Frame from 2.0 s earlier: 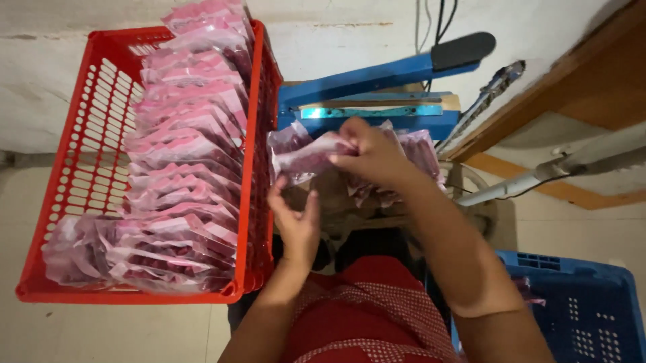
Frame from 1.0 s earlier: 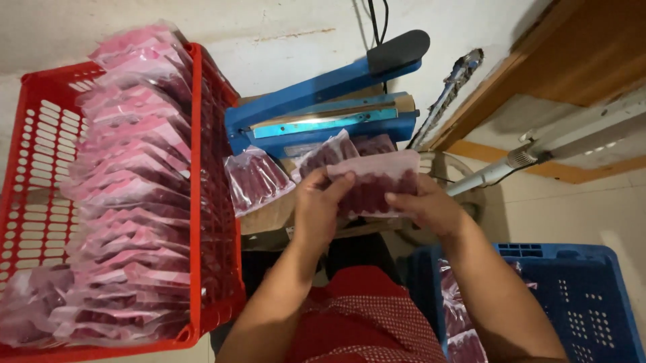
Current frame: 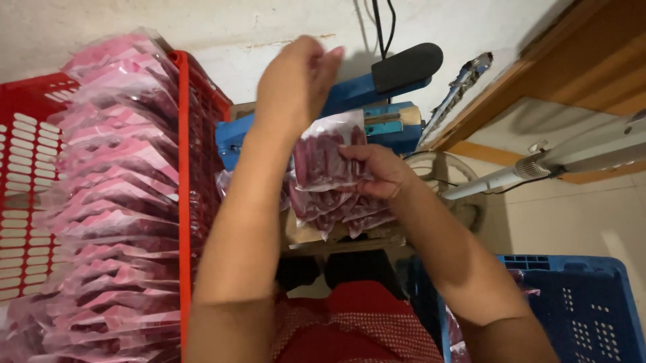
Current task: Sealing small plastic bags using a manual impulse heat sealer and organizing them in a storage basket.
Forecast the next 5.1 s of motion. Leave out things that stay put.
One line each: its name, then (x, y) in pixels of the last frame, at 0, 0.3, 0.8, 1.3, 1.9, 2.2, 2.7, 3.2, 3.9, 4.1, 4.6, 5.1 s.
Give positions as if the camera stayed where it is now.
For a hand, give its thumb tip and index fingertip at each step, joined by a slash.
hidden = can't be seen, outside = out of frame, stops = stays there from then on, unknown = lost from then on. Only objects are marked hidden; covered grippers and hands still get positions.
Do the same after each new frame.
blue impulse heat sealer with lever: (338, 109) (335, 120) (327, 129) (333, 123) (326, 129) (324, 127) (333, 112) (327, 109) stops
small plastic bag of purple sticks: (329, 153) (332, 158) (336, 161) (328, 156) (335, 162) (336, 162) (330, 153) (328, 151) (317, 176) (349, 167) (345, 189) (291, 203)
small plastic bag of purple sticks: (224, 185) (224, 185) (224, 185) (224, 185) (224, 185) (224, 185) (224, 185) (224, 185) (260, 189) (259, 189) (255, 193) (220, 206)
left hand: (336, 52)/(320, 73) (374, 66)/(351, 87) (367, 83)/(355, 96) (370, 63)/(352, 85) (373, 79)/(357, 93) (371, 78)/(356, 93) (357, 35)/(349, 63) (274, 122)/(268, 123) (270, 205)/(227, 187) (269, 204)/(228, 188) (264, 194)/(224, 188) (227, 223)/(212, 221)
right hand: (338, 152)/(330, 151) (341, 153)/(333, 152) (338, 155)/(330, 152) (335, 156)/(336, 151) (333, 157)/(337, 152) (335, 155)/(333, 153) (338, 155)/(335, 150) (322, 149)/(331, 140) (319, 188)/(331, 164) (344, 171)/(358, 152) (342, 187)/(355, 166) (286, 202)/(302, 169)

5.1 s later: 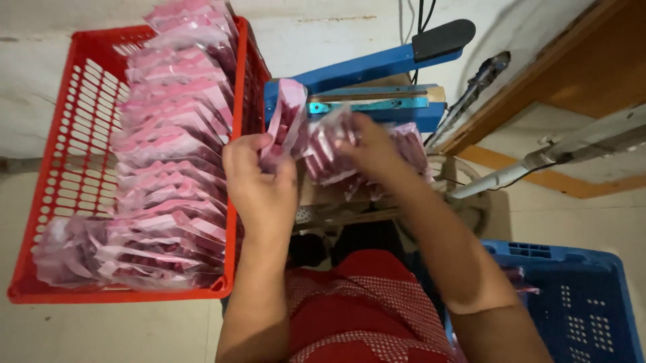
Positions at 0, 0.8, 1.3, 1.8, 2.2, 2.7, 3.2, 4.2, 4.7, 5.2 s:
small plastic bag of purple sticks: (285, 123) (354, 161) (404, 182) (362, 125) (362, 124) (367, 136) (367, 139) (365, 138) (369, 133) (359, 119)
left hand: (279, 151)/(270, 143) (329, 151)/(326, 148) (384, 162)/(381, 160) (327, 101)/(325, 103) (336, 52)/(330, 66) (409, 51)/(389, 67) (399, 55)/(387, 79) (406, 44)/(387, 63) (403, 49)/(382, 75) outside/(382, 17)
right hand: (326, 147)/(339, 123) (395, 134)/(392, 128) (397, 193)/(395, 171) (371, 116)/(372, 117) (370, 115)/(365, 117) (374, 122)/(365, 115) (374, 121)/(363, 117) (370, 124)/(363, 120) (380, 119)/(371, 119) (376, 118)/(372, 114)

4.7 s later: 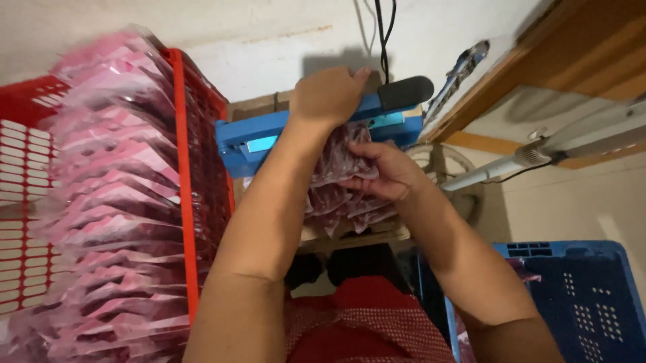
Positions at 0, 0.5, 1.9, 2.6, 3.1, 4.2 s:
small plastic bag of purple sticks: (342, 156) (328, 144) (278, 192) stops
small plastic bag of purple sticks: outside outside outside outside (54, 342) (16, 356)
left hand: (364, 69)/(346, 96) (315, 6)/(334, 38) outside (57, 320)/outside (50, 312)/(43, 307) outside
right hand: (350, 148)/(340, 146) (345, 149)/(341, 142) (296, 233)/(289, 213) (330, 254)/(324, 244) (337, 260)/(332, 251) (336, 268)/(329, 258)

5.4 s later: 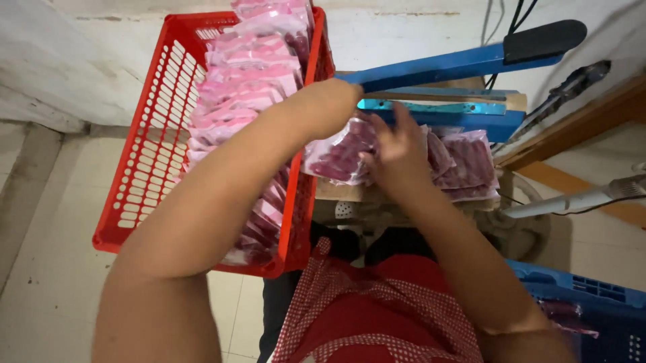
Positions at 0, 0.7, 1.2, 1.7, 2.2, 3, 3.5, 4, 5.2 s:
small plastic bag of purple sticks: (340, 151) (335, 150) (400, 151) (452, 178) (490, 190) (442, 126) (430, 119) (429, 129) (425, 123)
small plastic bag of purple sticks: (336, 149) (336, 119) stops
left hand: (351, 109)/(352, 109) (293, 160)/(293, 163) (376, 234)/(349, 193) (419, 166)/(414, 160) (455, 172)/(451, 171) (404, 100)/(401, 97) (461, 16)/(445, 19) (481, 51)/(455, 66) (479, 39)/(451, 50)
right hand: (358, 155)/(371, 115) (344, 146)/(349, 133) (407, 163)/(418, 140) (475, 172)/(475, 174) (524, 167)/(514, 150) (451, 122)/(449, 115) (441, 122)/(432, 114) (438, 126)/(429, 120) (437, 120)/(434, 114)

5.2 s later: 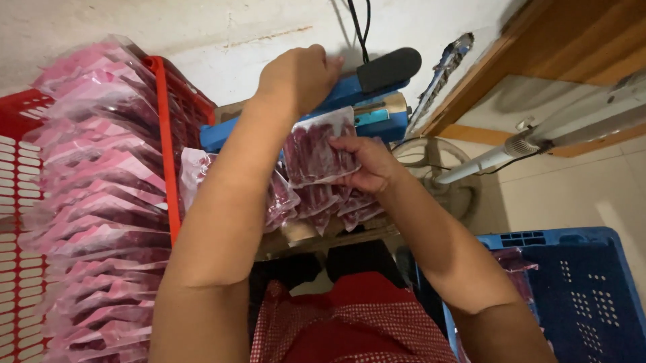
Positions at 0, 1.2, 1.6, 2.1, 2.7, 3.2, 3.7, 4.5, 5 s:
small plastic bag of purple sticks: (321, 148) (322, 148) (320, 147) (331, 171) (326, 176) (326, 176) (326, 176) hidden hidden
small plastic bag of purple sticks: (197, 176) (197, 176) (197, 176) (197, 176) (231, 198) (336, 190) (385, 151) (407, 177) (326, 144)
left hand: (337, 56)/(319, 69) (327, 30)/(311, 69) outside/(280, 32) (197, 157)/(189, 139) (214, 191)/(232, 170) (330, 178)/(308, 107) (369, 125)/(351, 128) (368, 152)/(369, 151) (285, 137)/(285, 136)
right hand: (329, 144)/(326, 136) (332, 146)/(326, 138) (329, 147)/(321, 137) (344, 167)/(352, 139) (283, 201)/(278, 146) (330, 206)/(328, 189) (430, 114)/(423, 127) (401, 205)/(406, 177) (330, 140)/(332, 141)

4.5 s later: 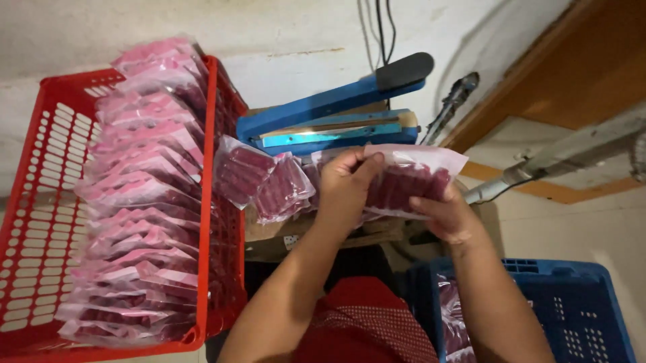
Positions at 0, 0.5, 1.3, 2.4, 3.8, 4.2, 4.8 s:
small plastic bag of purple sticks: (412, 180) (341, 152) (342, 157) (342, 153) (342, 150) (340, 147) (348, 177)
left hand: (380, 154)/(381, 153) (306, 141)/(305, 141) (366, 67)/(350, 87) (361, 52)/(344, 81) (356, 35)/(336, 58) (303, 55)/(285, 54) (244, 149)/(226, 130)
right hand: (405, 206)/(411, 181) (347, 147)/(347, 149) (349, 156)/(345, 150) (349, 153)/(346, 150) (350, 150)/(342, 147) (345, 146)/(346, 142) (360, 165)/(374, 133)

